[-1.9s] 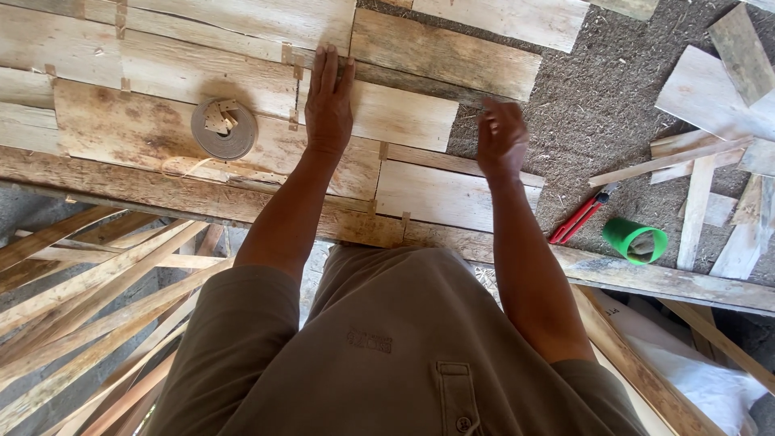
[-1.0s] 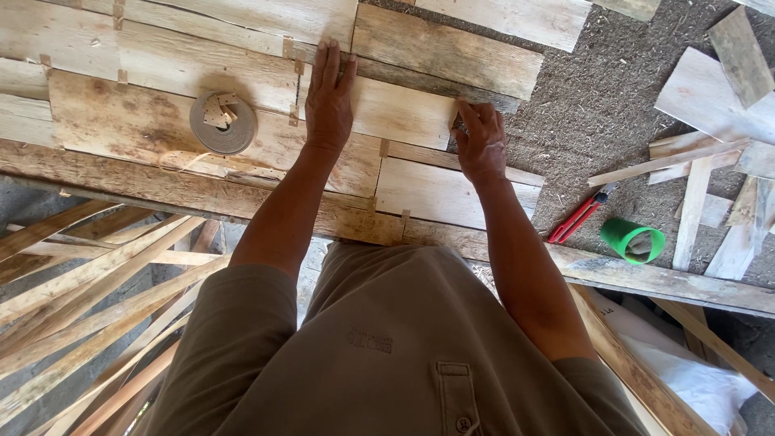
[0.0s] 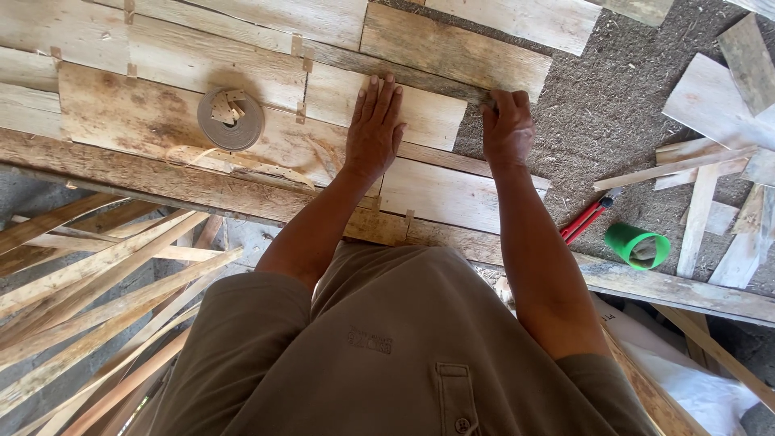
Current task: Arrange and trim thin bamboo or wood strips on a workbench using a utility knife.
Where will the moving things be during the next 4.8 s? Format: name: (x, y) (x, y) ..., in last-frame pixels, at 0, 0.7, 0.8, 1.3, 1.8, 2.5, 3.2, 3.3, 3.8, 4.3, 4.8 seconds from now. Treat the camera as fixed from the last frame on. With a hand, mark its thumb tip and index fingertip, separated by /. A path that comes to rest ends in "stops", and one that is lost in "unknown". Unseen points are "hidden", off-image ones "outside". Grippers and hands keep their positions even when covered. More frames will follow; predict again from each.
long dark narrow wood strip: hidden hidden hidden hidden hidden hidden (771, 226) (771, 226) (746, 218) (742, 229) outside
long thin tan wood strip: (673, 167) (673, 167) (673, 167) (673, 167) (673, 167) (673, 167) (714, 181) (715, 185) (744, 204) outside outside
pale tapered wood slat: (696, 222) (696, 222) (696, 222) (696, 222) (696, 222) (696, 222) (746, 212) (754, 217) (762, 245) stops
left hand: (405, 123)/(397, 83) (405, 124)/(398, 83) (404, 123)/(398, 83) (405, 121)/(398, 81) (418, 125)/(407, 80) (497, 153)/(500, 116) (594, 219)/(604, 198) (594, 217)/(605, 195) (594, 213)/(611, 184) stops
right hand: (483, 105)/(493, 94) (524, 99)/(538, 81) (527, 102)/(550, 79) (519, 104)/(543, 79) (539, 141)/(564, 120) (699, 269)/(716, 264) (687, 242)/(712, 235) (690, 242)/(715, 235) (723, 250)/(751, 242) (757, 273)/(759, 268) unknown

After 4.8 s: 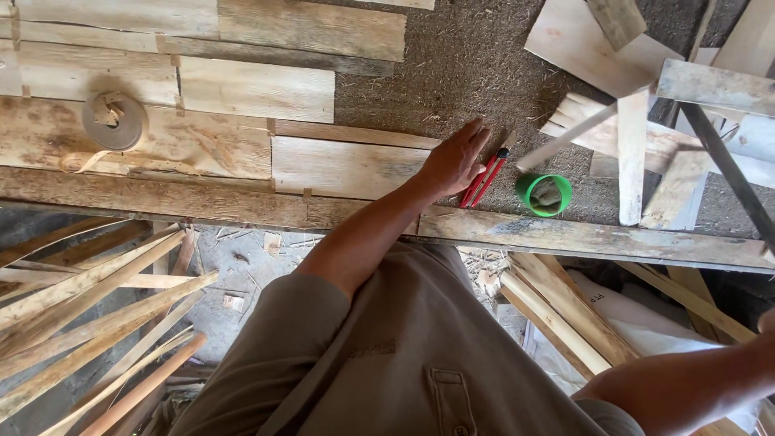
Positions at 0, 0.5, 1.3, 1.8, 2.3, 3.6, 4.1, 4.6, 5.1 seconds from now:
red utility knife: (486, 177) (486, 177) (486, 177) (486, 177) (486, 177) (497, 150) (479, 145) (496, 132) (526, 136)
green plastic cup: (545, 194) (545, 194) (545, 194) (533, 181) (566, 173) (611, 175) stops
long dark narrow wood strip: (723, 138) outside (471, 99) (457, 94) (463, 65) (462, 93) (467, 100) (464, 106) (467, 111)
left hand: (481, 168)/(485, 127) (481, 159)/(481, 120) (458, 136)/(461, 121) (450, 120)/(449, 105) (441, 114)/(446, 108) (454, 128)/(459, 124) (459, 131)/(456, 133) (454, 136)/(454, 135) (443, 116)/(443, 123)

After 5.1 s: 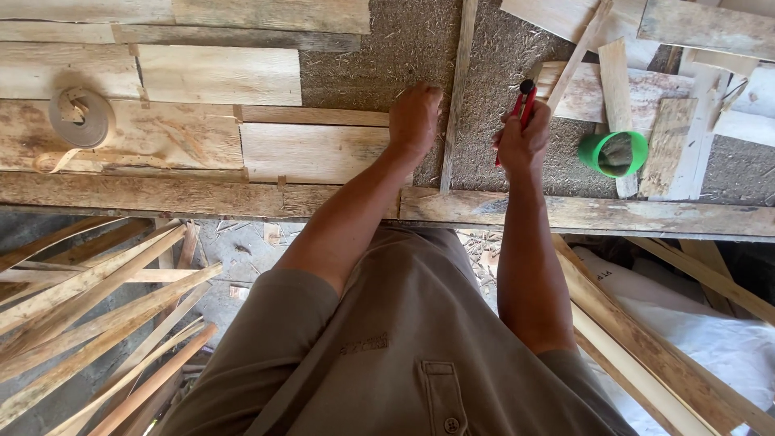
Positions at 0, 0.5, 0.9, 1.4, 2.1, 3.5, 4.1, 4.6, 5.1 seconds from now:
red utility knife: (519, 114) (492, 45) outside outside outside outside (470, 10) (465, 27) (462, 53)
long dark narrow wood strip: (458, 92) (459, 79) stops
left hand: (433, 99)/(434, 106) (449, 149)/(459, 84) stops
right hand: (516, 119)/(524, 107) (490, 56)/(499, 25) (476, 10)/outside (475, 23)/outside (478, 33)/outside (478, 33)/outside (479, 59)/(482, 2) (462, 79)/(478, 23) (466, 85)/(474, 44)

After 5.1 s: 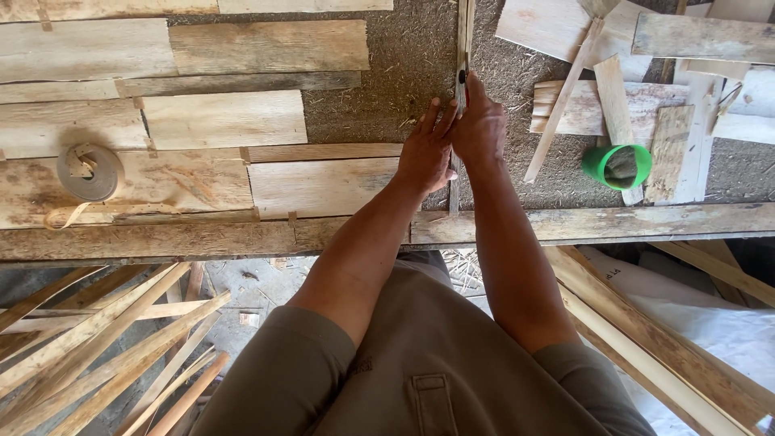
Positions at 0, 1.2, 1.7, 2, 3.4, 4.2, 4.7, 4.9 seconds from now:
red utility knife: (464, 90) (476, 51) (475, 58) (474, 63) (470, 94) (471, 112) (468, 133) (467, 136)
long dark narrow wood strip: (459, 103) (464, 93) (466, 91) (465, 89) (469, 65) (473, 73) (470, 78) (469, 81)
left hand: (456, 179)/(461, 110) (453, 172)/(462, 108) (454, 171)/(462, 107) (453, 169)/(463, 104) (451, 163)/(461, 102) stops
right hand: (468, 114)/(474, 75) (485, 79)/(487, 35) (483, 90)/(484, 46) (472, 94)/(481, 50) (477, 107)/(477, 79) (479, 128)/(478, 100) (475, 147)/(474, 119) (476, 152)/(472, 125)

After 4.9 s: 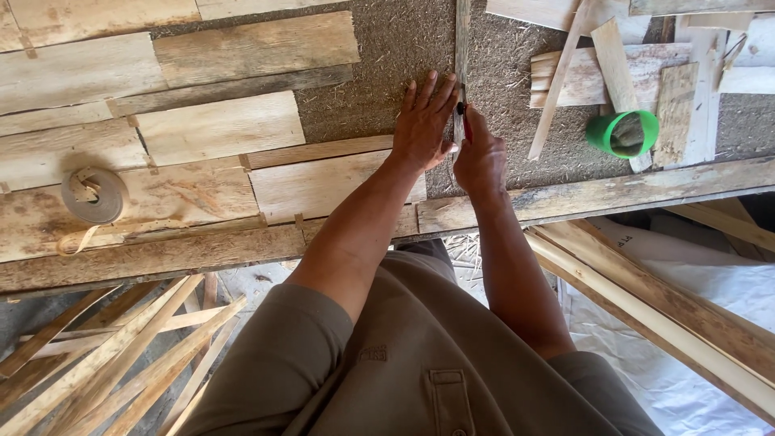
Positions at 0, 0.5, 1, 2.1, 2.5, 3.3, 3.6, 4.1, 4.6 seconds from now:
red utility knife: (464, 121) (464, 133) (465, 154) (483, 149) (462, 12) (462, 16) (466, 49) (466, 94) (478, 83)
left hand: (453, 146)/(456, 84) (454, 145)/(456, 85) (457, 147)/(456, 85) (449, 146)/(455, 84) (447, 131)/(450, 87) (447, 145)/(453, 86) stops
right hand: (474, 136)/(468, 109) (474, 148)/(467, 122) (474, 164)/(468, 145) (484, 159)/(485, 135) (464, 29)/outside (473, 42)/(472, 4) (476, 67)/(468, 37) (475, 103)/(470, 77) (484, 94)/(484, 64)

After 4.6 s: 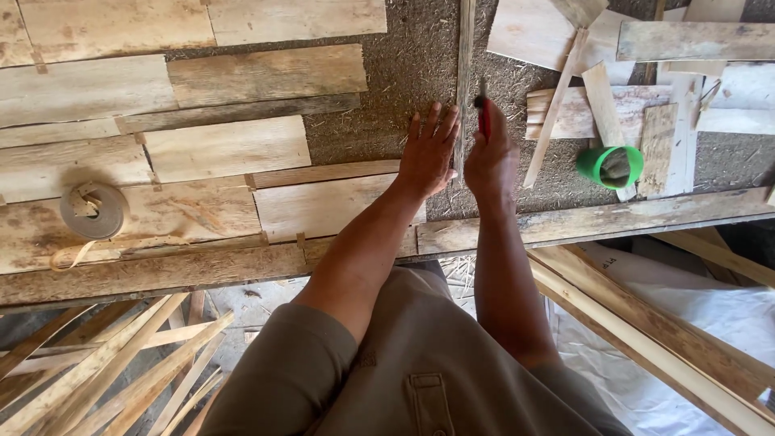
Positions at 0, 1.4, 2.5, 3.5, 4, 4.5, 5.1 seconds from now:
red utility knife: (483, 116) (471, 107) (468, 198) (470, 222) (469, 190) (468, 195) (494, 212)
long dark narrow wood strip: (464, 85) (467, 91) (467, 107) (469, 106) (470, 110) stops
right hand: (488, 126)/(489, 99) (480, 115)/(475, 96) (475, 209)/(474, 190) (479, 240)/(479, 218) (477, 198)/(476, 182) (475, 207)/(475, 188) (498, 221)/(495, 199)

